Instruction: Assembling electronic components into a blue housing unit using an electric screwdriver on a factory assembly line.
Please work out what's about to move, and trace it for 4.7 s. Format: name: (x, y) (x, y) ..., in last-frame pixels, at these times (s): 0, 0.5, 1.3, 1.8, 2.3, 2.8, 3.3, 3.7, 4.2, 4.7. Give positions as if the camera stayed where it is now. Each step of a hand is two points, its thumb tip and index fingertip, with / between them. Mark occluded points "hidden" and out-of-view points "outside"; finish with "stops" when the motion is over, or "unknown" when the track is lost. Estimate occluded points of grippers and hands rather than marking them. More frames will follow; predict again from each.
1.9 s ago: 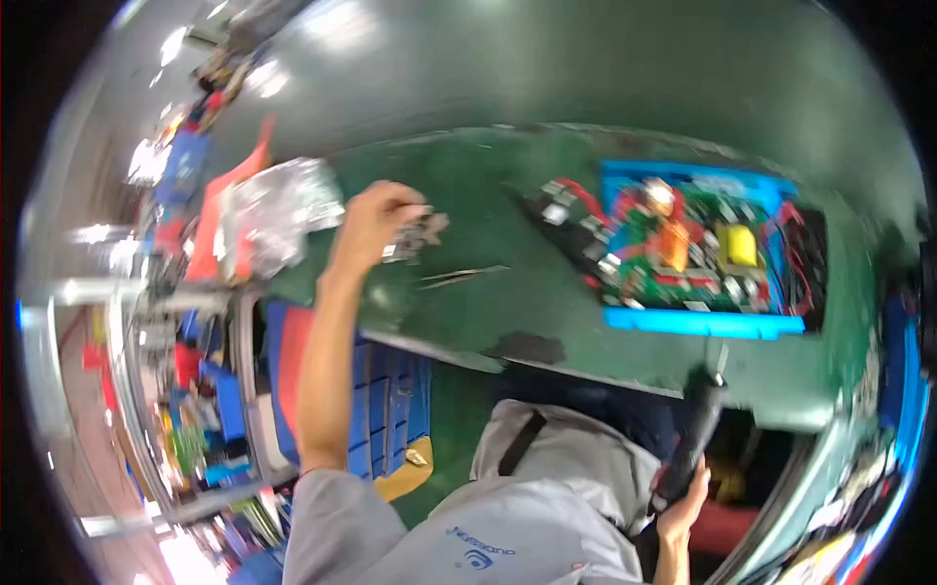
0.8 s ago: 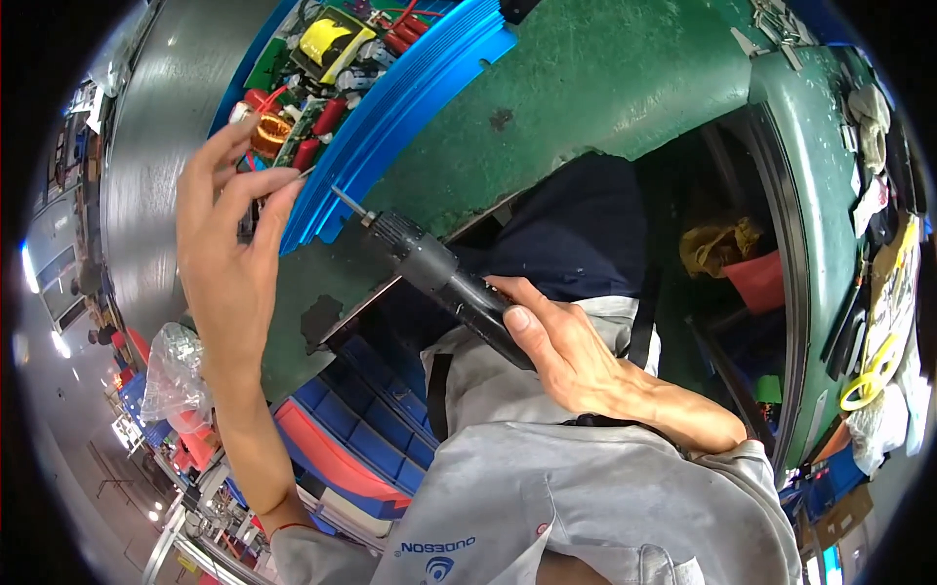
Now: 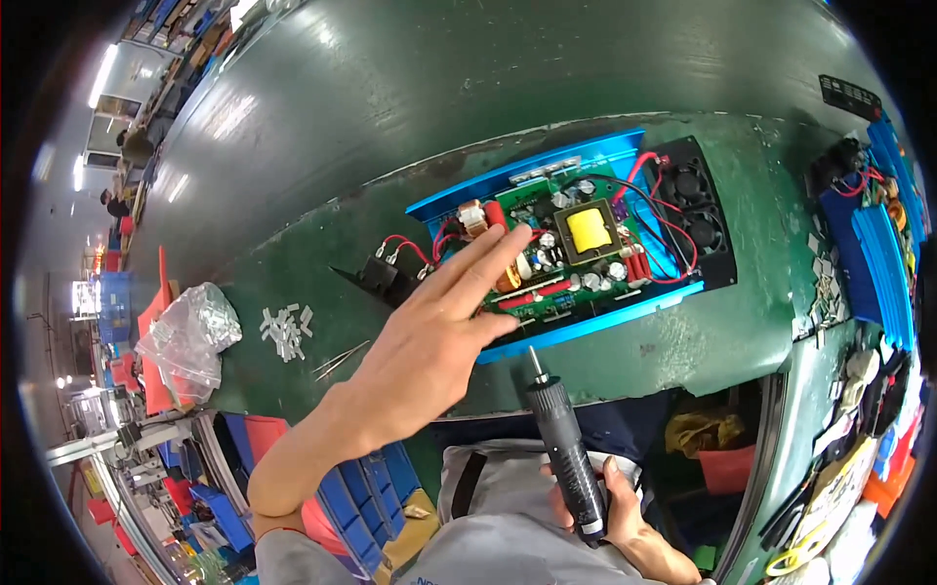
black electric screwdriver: (564, 446) (559, 442) (624, 415) (622, 360) (654, 365) (613, 438) (607, 445) (602, 441) (616, 436) (619, 433)
blue housing unit with circuit board: (553, 246) (556, 254) (561, 247) (561, 247) (561, 247) (561, 247) (552, 262) (545, 261) (539, 259) (530, 254)
left hand: (479, 341)/(507, 331) (502, 373)/(509, 341) (296, 316)/(292, 307) (285, 289)/(277, 295) (553, 282)/(564, 283) (543, 324)/(541, 297) (543, 298)/(558, 286) (545, 301)/(556, 295) stops
right hand: (613, 454)/(535, 471) (603, 472)/(553, 469) (664, 438)/(643, 421) (673, 405)/(659, 389) (620, 261)/(606, 262) (624, 477)/(609, 443) (622, 481)/(595, 450) (622, 476)/(586, 450) (639, 472)/(591, 453) (625, 480)/(610, 448)

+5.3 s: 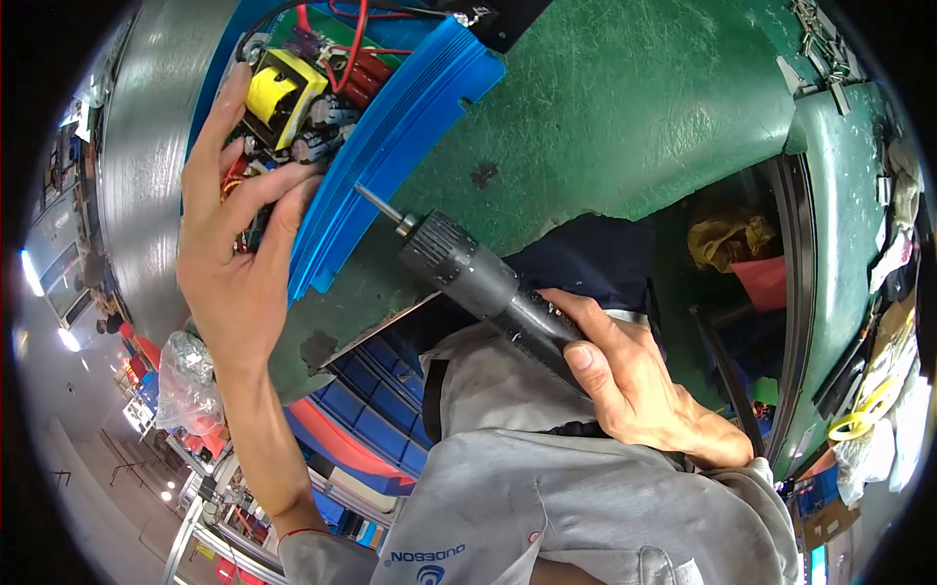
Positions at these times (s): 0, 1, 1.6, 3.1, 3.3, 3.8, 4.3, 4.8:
black electric screwdriver: (486, 288) (576, 300) (590, 289) hidden hidden hidden hidden hidden
blue housing unit with circuit board: (334, 124) (286, 121) (264, 132) (88, 118) stops
left hand: (292, 184)/(301, 167) (336, 217)/(334, 189) (362, 230)/(359, 172) outside outside outside unknown
right hand: (567, 348)/(544, 292) (625, 302)/(539, 338) (623, 288)/(528, 348) unknown

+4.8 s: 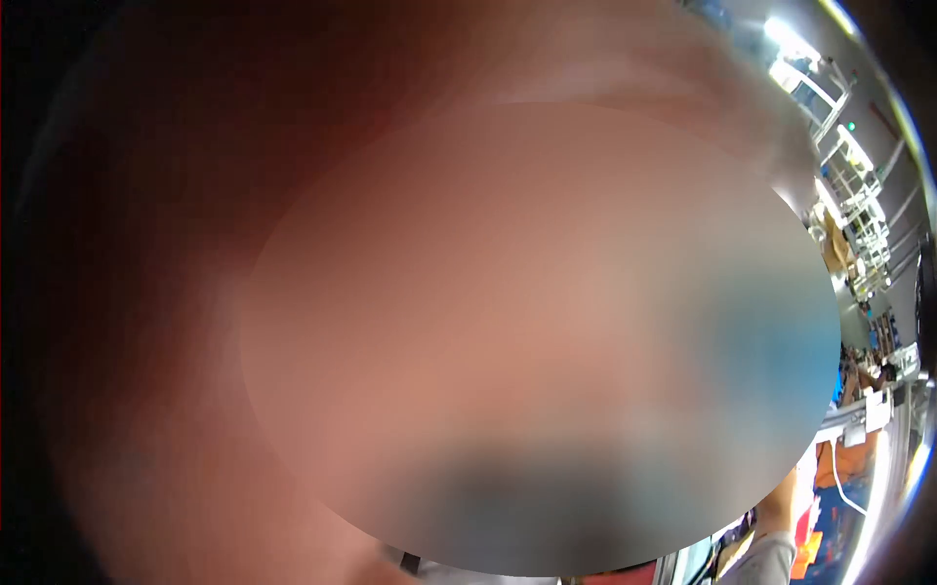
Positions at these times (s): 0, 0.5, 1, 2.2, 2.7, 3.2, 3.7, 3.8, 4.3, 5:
blue housing unit with circuit board: (646, 271) (567, 295) (576, 353) (538, 373) (549, 359) (557, 354) (555, 355) (534, 373) (547, 358) (548, 348)
left hand: (500, 480)/(511, 121) (534, 368)/(540, 288) (495, 391)/(488, 373) (471, 429)/(472, 412) (470, 432)/(463, 416) (467, 432)/(461, 413) (468, 436)/(463, 415) (468, 436)/(464, 415) (471, 429)/(470, 408) (480, 415)/(484, 392)
right hand: (605, 354)/(593, 325) (644, 417)/(646, 403) (582, 486)/(606, 448) (675, 426)/(675, 420) (605, 438)/(624, 416) (628, 418)/(629, 410) (632, 385)/(635, 374) (644, 391)/(644, 379) (555, 446)/(603, 404) (563, 420)/(583, 405)

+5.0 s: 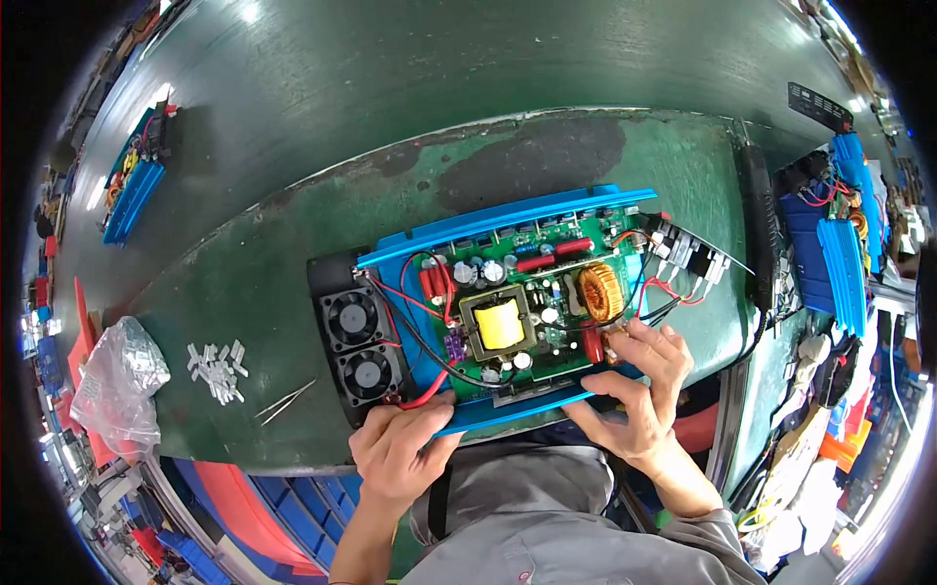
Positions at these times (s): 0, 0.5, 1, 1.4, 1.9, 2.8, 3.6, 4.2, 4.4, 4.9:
blue housing unit with circuit board: (515, 310) (549, 262) (536, 256) stops
metal tweezers: (284, 402) (284, 402) (285, 375) (286, 381) (282, 372) (288, 355) (290, 379) (397, 424) (462, 417) (486, 401)
small metal clamp plate: hidden hidden hidden (257, 306) (273, 263) (295, 246) (432, 315) (566, 378) (565, 387) (561, 384)
left hand: (453, 417)/(439, 409) (337, 404)/(317, 397) (305, 378)/(283, 370) (294, 368)/(271, 356) (290, 360)/(282, 359) (293, 347)/(295, 352) (290, 367)/(292, 349) (416, 425)/(405, 395) (480, 423)/(468, 388) (495, 400)/(487, 387)
right hand: (567, 391)/(589, 382) (598, 361)/(624, 335) (302, 342)/(283, 345) (265, 297)/(254, 296) (281, 263)/(278, 253) (300, 243)/(306, 235) (535, 372)/(528, 347) (566, 384)/(572, 368) (573, 391)/(575, 374) (666, 354)/(683, 344)

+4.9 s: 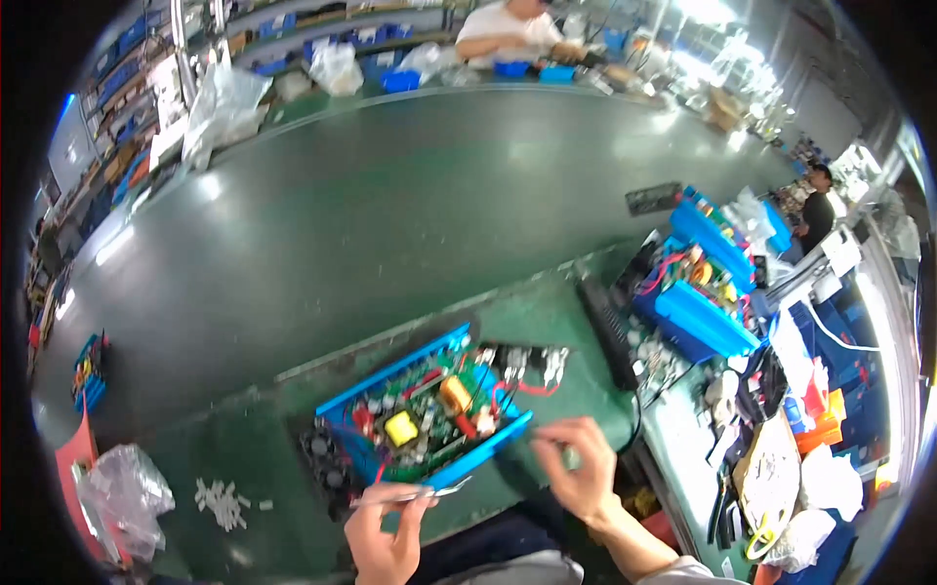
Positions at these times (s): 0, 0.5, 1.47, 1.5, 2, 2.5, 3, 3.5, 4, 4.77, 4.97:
black electric screwdriver: (606, 333) (620, 327) (500, 534) (499, 533) (492, 526) (513, 527) (517, 527) (510, 535) (507, 546) (545, 529) (532, 483)
metal tweezers: (410, 496) (416, 476) (385, 468) (383, 470) (383, 466) (412, 490) (413, 506) (307, 557) (388, 537) hidden hidden
small metal clamp plate: (461, 483) (453, 462) hidden hidden hidden (454, 463) (456, 462) hidden hidden hidden hidden
left hand: (419, 499)/(412, 491) (422, 476)/(416, 475) (402, 460)/(394, 447) (402, 462)/(394, 448) (399, 460)/(392, 450) (424, 479)/(422, 473) (432, 484)/(427, 475) (363, 511)/(362, 504) (399, 517)/(380, 507) (470, 482)/(458, 474) (487, 478)/(464, 479)
right hand: (540, 447)/(545, 435) (617, 373)/(645, 342) (512, 581)/(514, 548) (510, 581)/(513, 546) (507, 569)/(504, 538) (555, 530)/(510, 567) (566, 530)/(517, 576) (543, 572)/(520, 575) outside/(508, 584) (589, 519)/(556, 545) (588, 503)/(565, 538)

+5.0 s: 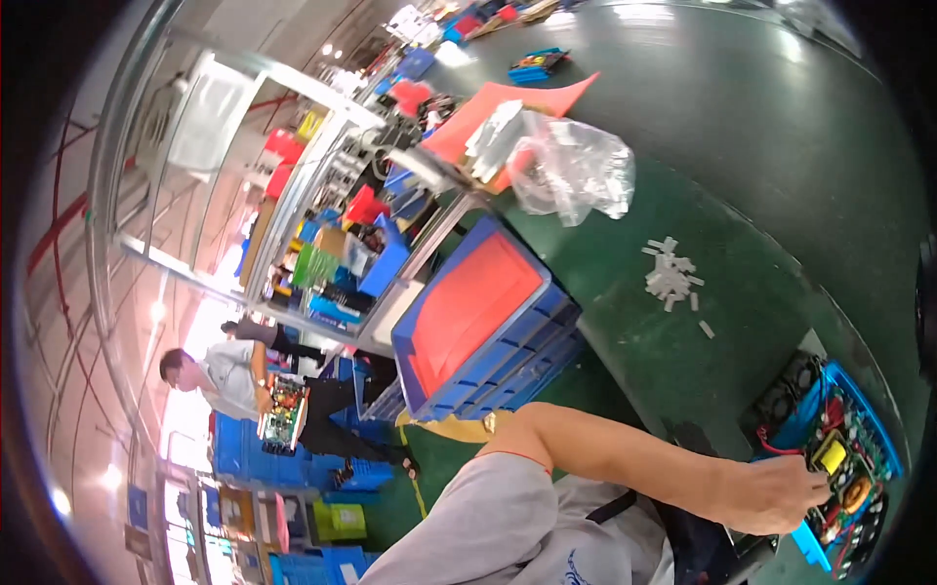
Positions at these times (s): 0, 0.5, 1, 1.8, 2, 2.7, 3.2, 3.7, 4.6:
metal tweezers: hidden hidden (701, 455) hidden hidden hidden (607, 383) (658, 373) (653, 392)
left hand: (769, 532)/(769, 511) (795, 503)/(803, 487) (705, 437)/(710, 433) (494, 343)/(484, 337) (510, 334)/(498, 327) (575, 340)/(579, 339) (617, 355)/(599, 377) (672, 321)/(647, 346) (666, 357)/(639, 378)
right hand: outside (715, 574)/(685, 582) outside outside outside (676, 575)/outside outside unknown

